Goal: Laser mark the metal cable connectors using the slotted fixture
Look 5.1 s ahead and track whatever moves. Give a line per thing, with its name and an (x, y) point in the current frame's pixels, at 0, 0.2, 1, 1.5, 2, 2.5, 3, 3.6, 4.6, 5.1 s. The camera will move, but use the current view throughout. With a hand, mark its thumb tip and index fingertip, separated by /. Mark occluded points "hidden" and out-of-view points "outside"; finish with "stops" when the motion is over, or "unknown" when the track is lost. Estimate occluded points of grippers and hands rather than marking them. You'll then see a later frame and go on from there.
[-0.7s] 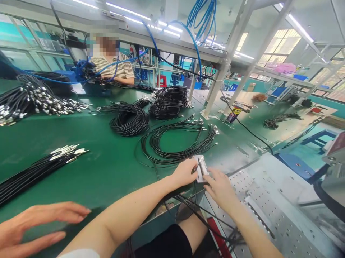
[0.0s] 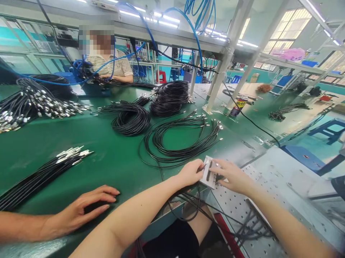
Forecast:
slotted metal fixture loaded with black cables: (259, 214) (259, 214) (259, 214) (259, 214) (259, 214) (259, 214) (259, 214) (259, 214) (259, 214) (267, 216)
left hand: (201, 173)/(202, 171) (198, 162)/(198, 162) (205, 175)/(207, 174) (206, 175)/(207, 175) (203, 171)/(204, 173) (201, 171)/(202, 173) (201, 167)/(201, 170) (201, 170)/(201, 174) unknown
right hand: (219, 179)/(210, 173) (217, 177)/(218, 173) (218, 184)/(216, 184) (217, 185)/(215, 187) (217, 142)/(216, 137) (228, 178)/(215, 173) (226, 181)/(214, 177) (227, 180)/(215, 176) outside outside/(287, 250)

